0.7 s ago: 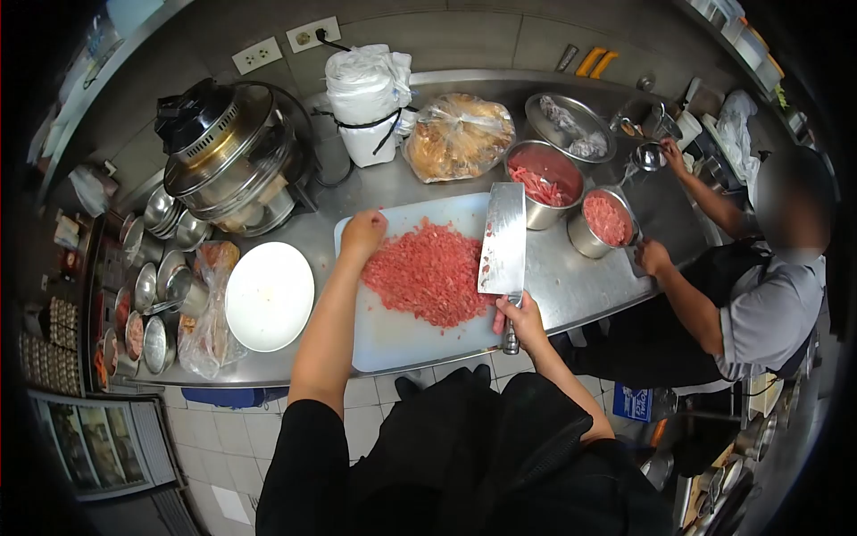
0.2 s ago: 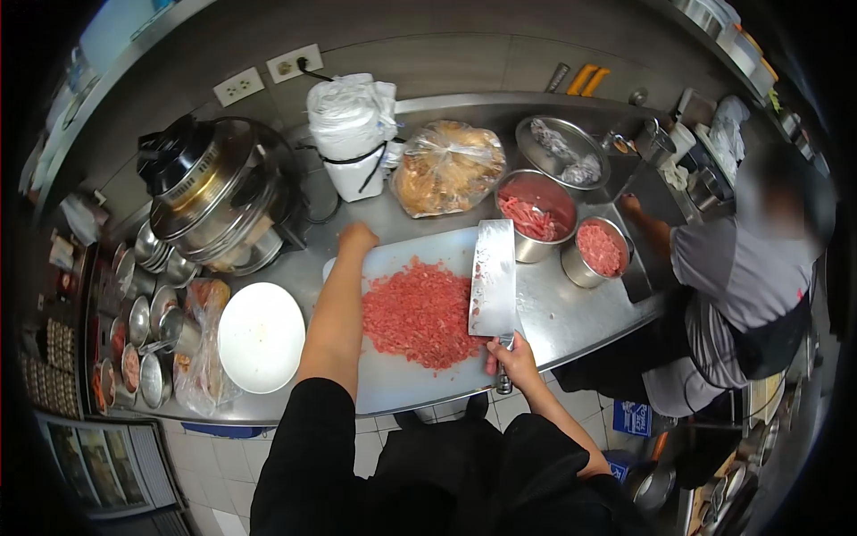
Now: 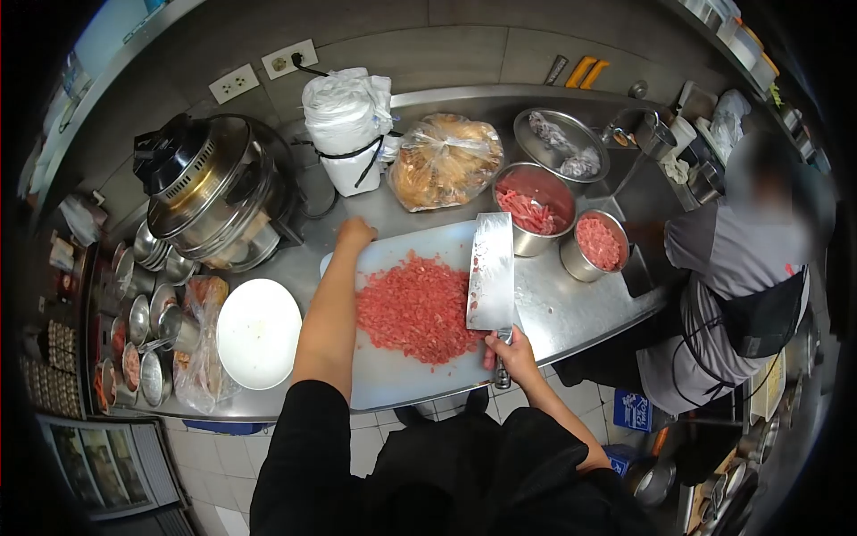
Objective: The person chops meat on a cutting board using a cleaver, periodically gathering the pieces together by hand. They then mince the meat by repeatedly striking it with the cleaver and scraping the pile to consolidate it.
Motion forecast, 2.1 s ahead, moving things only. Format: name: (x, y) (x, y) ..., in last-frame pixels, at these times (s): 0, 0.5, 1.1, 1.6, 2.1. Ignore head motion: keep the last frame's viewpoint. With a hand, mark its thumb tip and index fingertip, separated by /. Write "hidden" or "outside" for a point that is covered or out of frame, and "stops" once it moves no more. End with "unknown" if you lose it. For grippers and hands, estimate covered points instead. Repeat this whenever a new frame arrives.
steel meat cleaver: (491, 287) (490, 287) (491, 286) (489, 289) (436, 319)
left hand: (368, 233)/(361, 229) (368, 238)/(363, 232) (384, 231)/(383, 233) (378, 277)/(382, 272) (455, 310)/(447, 285)
right hand: (487, 338)/(491, 337) (487, 338)/(491, 337) (487, 338)/(491, 337) (488, 336)/(491, 333) (476, 360)/(479, 341)

